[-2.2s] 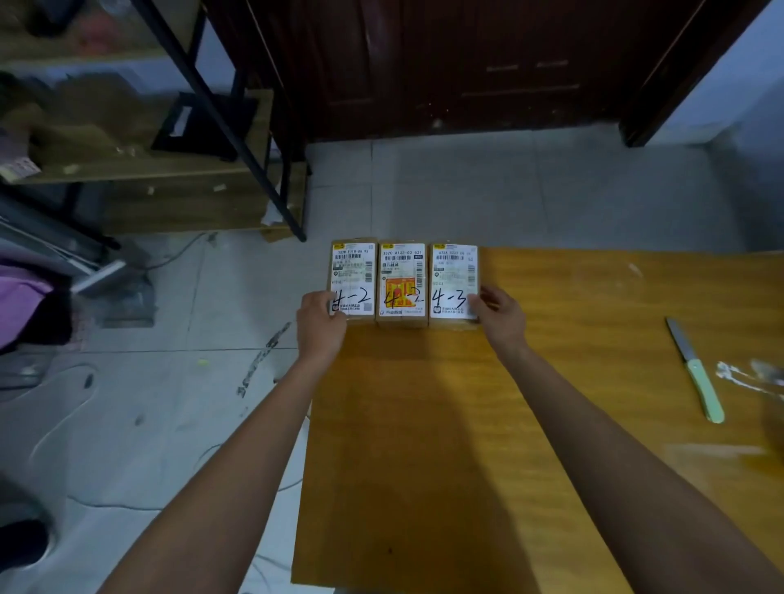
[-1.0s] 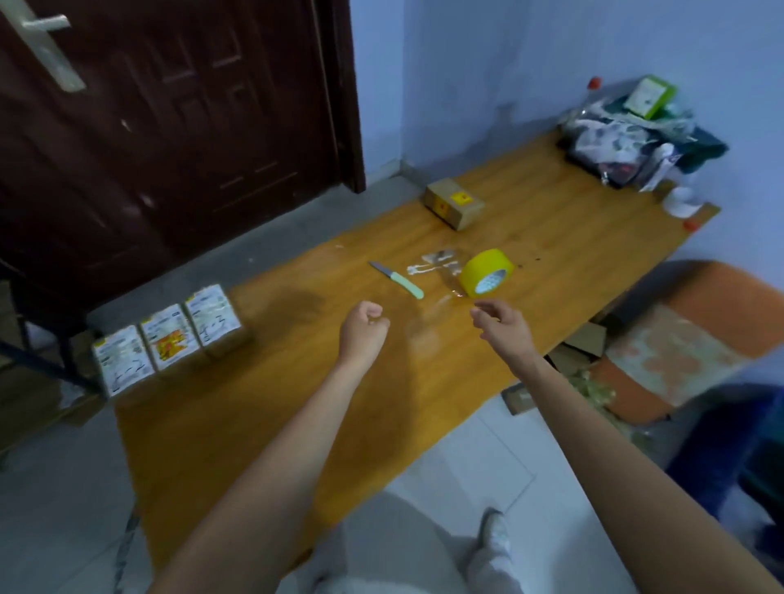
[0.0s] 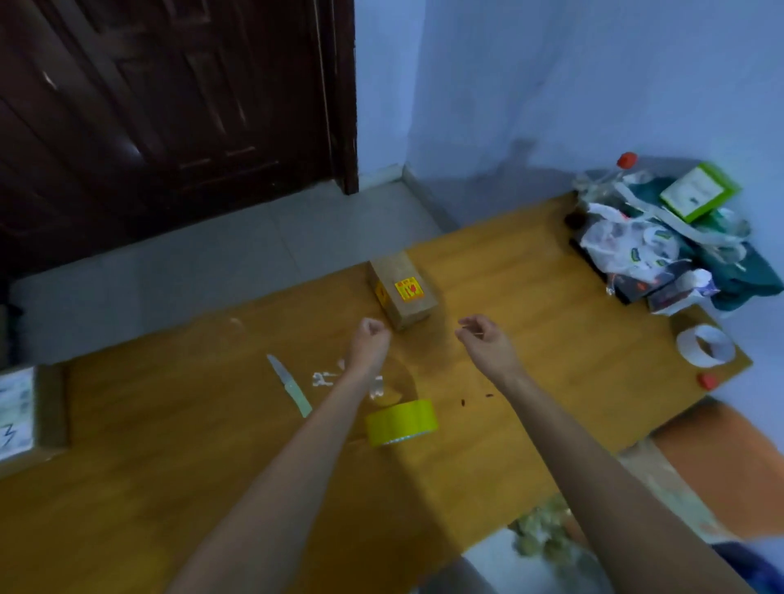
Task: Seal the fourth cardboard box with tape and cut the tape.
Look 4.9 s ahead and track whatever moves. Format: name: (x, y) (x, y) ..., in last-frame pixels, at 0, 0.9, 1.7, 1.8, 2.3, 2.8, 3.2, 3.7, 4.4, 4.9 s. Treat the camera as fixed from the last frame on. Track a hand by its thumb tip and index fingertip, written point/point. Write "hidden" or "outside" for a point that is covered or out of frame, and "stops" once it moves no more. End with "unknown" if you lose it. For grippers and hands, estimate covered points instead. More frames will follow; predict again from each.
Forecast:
cardboard box with fragile stickers: (401, 290) (356, 308) (263, 409) stops
yellow tape roll: (402, 421) (402, 421) (377, 473) (363, 494) (354, 517) (366, 502) (369, 409) (341, 362) (328, 367) (324, 369)
left hand: (385, 331)/(387, 329) (356, 341)/(336, 330) (256, 440)/(240, 436) (265, 439)/(254, 432) (272, 503)/(270, 470) (270, 484)/(280, 484) (205, 487)/(209, 474) (204, 411)/(204, 417) (215, 412)/(219, 413) (221, 410)/(223, 420)
right hand: (457, 331)/(457, 325) (409, 326)/(407, 321) (358, 488)/(390, 473) (345, 517)/(377, 499) (329, 562)/(367, 531) (344, 550)/(376, 515) (355, 414)/(386, 400) (326, 358)/(362, 360) (314, 363)/(348, 364) (310, 366)/(344, 369)

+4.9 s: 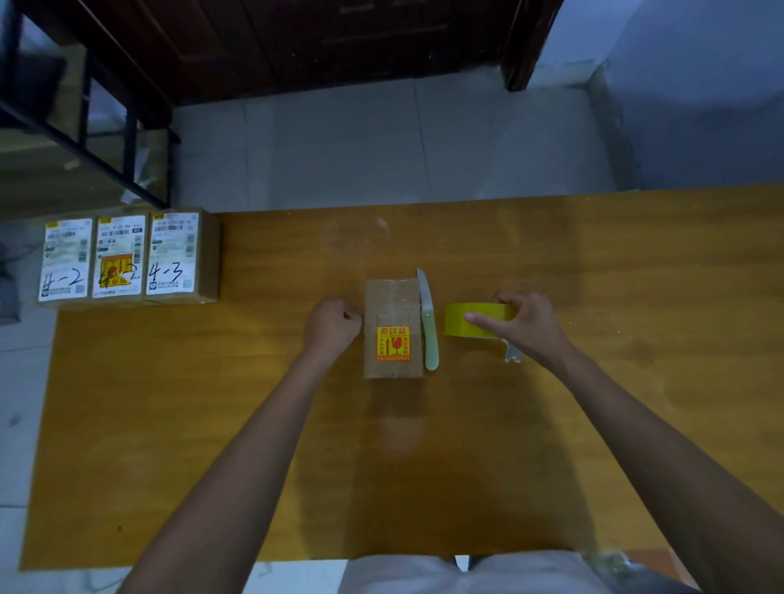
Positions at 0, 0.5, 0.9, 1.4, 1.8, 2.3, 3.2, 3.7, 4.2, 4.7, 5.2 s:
cardboard box with fragile stickers: (393, 328) (397, 322) (364, 410) (367, 424) (375, 431) (377, 433) (364, 417) (369, 417) (361, 414) stops
yellow tape roll: (479, 320) (488, 331) (464, 430) (465, 424) (465, 415) (581, 413) (536, 407) stops
knife with pale green handle: (428, 320) (428, 320) (428, 320) (428, 320) (428, 320) (428, 320) (428, 320) (443, 330) (418, 454) (410, 464) (406, 462)
left hand: (351, 314)/(349, 324) (428, 362)/(368, 314) (399, 448)/(328, 400) (373, 416)/(311, 390) (380, 365)/(370, 374) (378, 364)/(368, 377) (364, 355)/(345, 360) (361, 358)/(348, 366) (366, 355)/(349, 357) (362, 358)/(351, 362) (356, 358)/(349, 365)
right hand: (469, 314)/(501, 328) (475, 326)/(510, 333) (455, 438)/(491, 432) (460, 426)/(481, 413) (474, 441)/(481, 404) (619, 440)/(602, 400) (476, 376)/(503, 335) (444, 340)/(450, 342) (416, 456)/(422, 458) (404, 456)/(414, 454) (408, 437)/(415, 438)

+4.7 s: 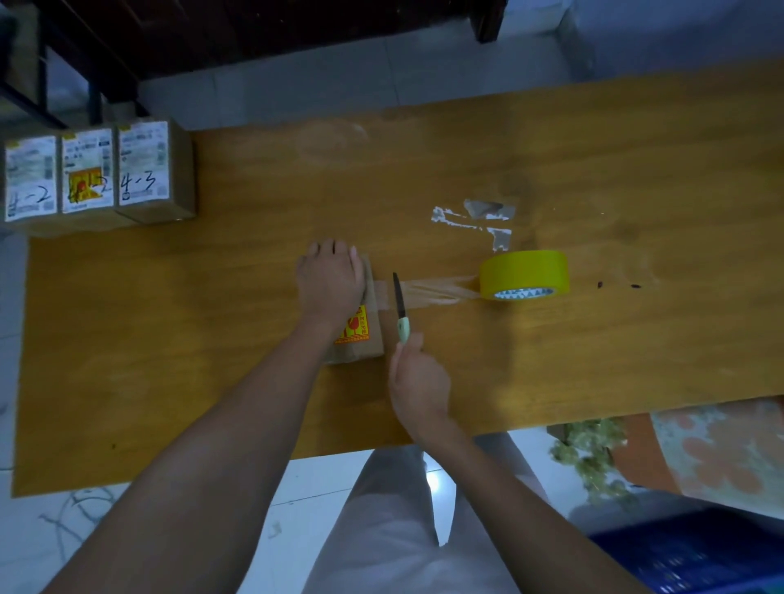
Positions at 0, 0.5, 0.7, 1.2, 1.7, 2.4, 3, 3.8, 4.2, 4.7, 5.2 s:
cardboard box with fragile stickers: (355, 314) (352, 315) (352, 316) (342, 313) (335, 312) (343, 311) (375, 280) (395, 282) (396, 294) (397, 286) (390, 298)
knife with pale green handle: (403, 321) (402, 303) (412, 242) (407, 214) stops
left hand: (348, 248)/(338, 262) (343, 250)/(337, 264) (339, 249)/(335, 263) (326, 246)/(328, 267) (317, 247)/(320, 269) (327, 245)/(323, 268) (356, 255)/(352, 263) (341, 247)/(381, 254) (345, 260)/(369, 262) (357, 250)/(380, 256) (341, 265)/(370, 278)
right hand: (399, 344)/(410, 345) (401, 324)/(409, 329) (412, 267)/(412, 279) (377, 246)/(400, 239) (350, 285)/(346, 294) (371, 278)/(355, 305) (373, 254)/(375, 260) (410, 238)/(398, 249) (437, 243)/(399, 258) (425, 241)/(403, 254) (408, 267)/(395, 276)

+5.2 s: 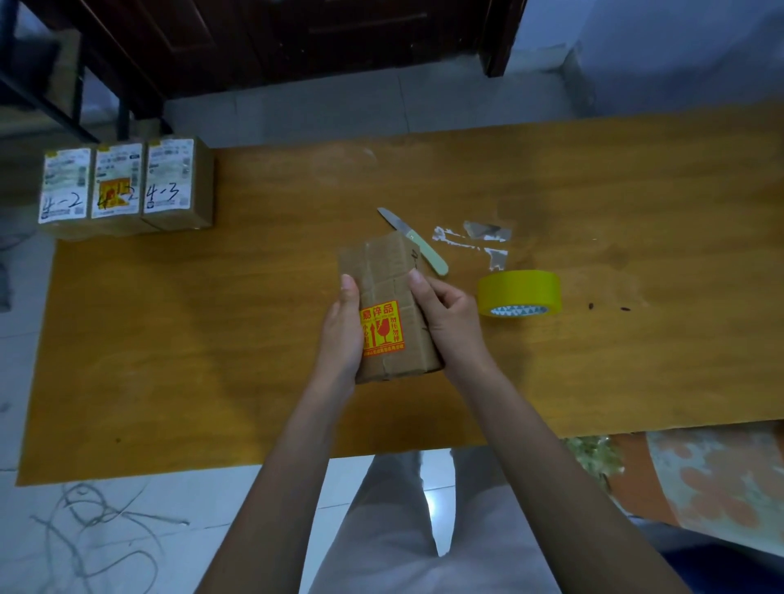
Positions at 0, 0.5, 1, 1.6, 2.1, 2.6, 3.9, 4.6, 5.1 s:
cardboard box with fragile stickers: (388, 307) (340, 333) (354, 309) (347, 308) stops
yellow tape roll: (518, 293) (511, 292) (511, 308) (504, 321) (565, 253) (471, 273) (434, 294) (432, 289) (427, 299)
left hand: (345, 275)/(371, 289) (304, 301)/(325, 315) (330, 284)/(309, 284) (411, 287)/(424, 288) (403, 279)/(406, 272) (312, 304)/(305, 307) (286, 307)/(283, 297) (300, 308)/(293, 300) (303, 309)/(311, 303)
right hand: (406, 279)/(394, 287) (498, 264)/(516, 257) (494, 291)/(529, 303) (486, 324)/(522, 320) (568, 224)/(593, 249) (470, 249)/(480, 267) (418, 271)/(444, 291) (415, 264)/(449, 286) (413, 279)/(438, 290)

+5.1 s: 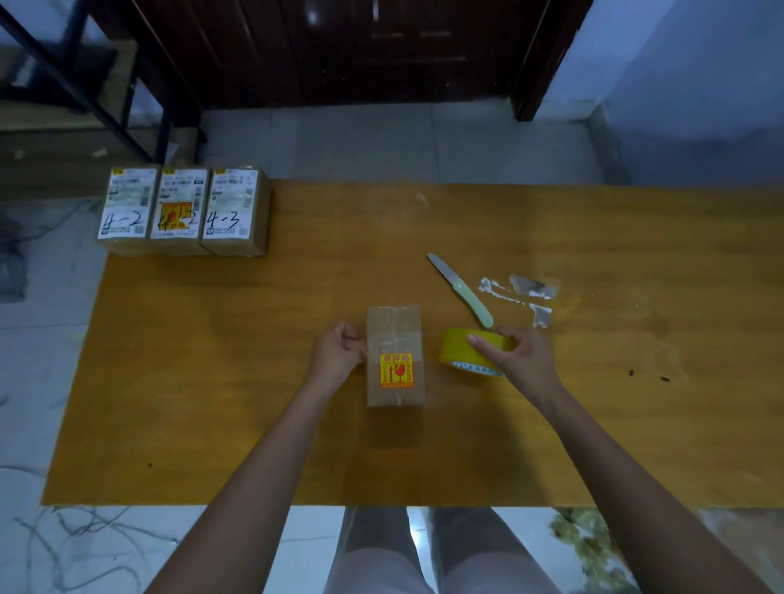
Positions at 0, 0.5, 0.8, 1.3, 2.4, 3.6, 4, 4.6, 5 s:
cardboard box with fragile stickers: (396, 356) (396, 356) (406, 355) (399, 347) (402, 288) hidden (507, 263) (506, 281) (520, 301)
yellow tape roll: (474, 352) (476, 352) (482, 354) (485, 355) (577, 285) (564, 265) (586, 268) (600, 278) (581, 295)
left hand: (347, 347)/(357, 343) (361, 358)/(345, 341) (401, 355)/(367, 337) (440, 371)/(366, 331) (450, 314)/(353, 275) unknown
right hand: (469, 335)/(491, 347) (468, 337)/(487, 329) (480, 337)/(485, 342) (488, 337)/(491, 341) (586, 314)/(604, 273) (565, 288)/(595, 248) (583, 299)/(617, 252) (629, 303)/(638, 270) (603, 319)/(618, 299)

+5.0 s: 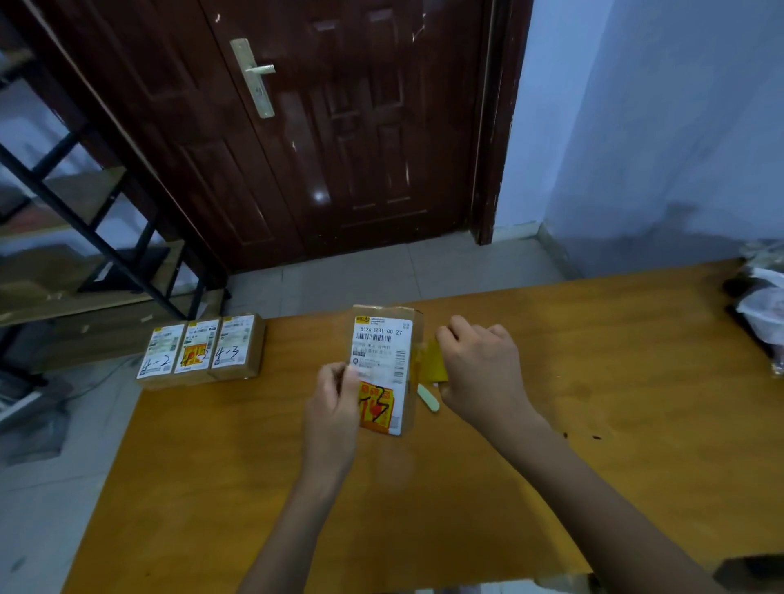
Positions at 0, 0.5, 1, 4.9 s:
cardboard box with fragile stickers: (383, 370) (377, 382) (344, 365) (398, 343)
yellow tape roll: (432, 363) (429, 365) (456, 324) (471, 354)
left hand: (361, 367)/(360, 371) (408, 402)/(350, 380) (357, 378)/(324, 373) (366, 362)/(364, 351)
right hand: (454, 377)/(452, 361) (446, 372)/(443, 338) (491, 337)/(487, 300) (509, 357)/(495, 322)

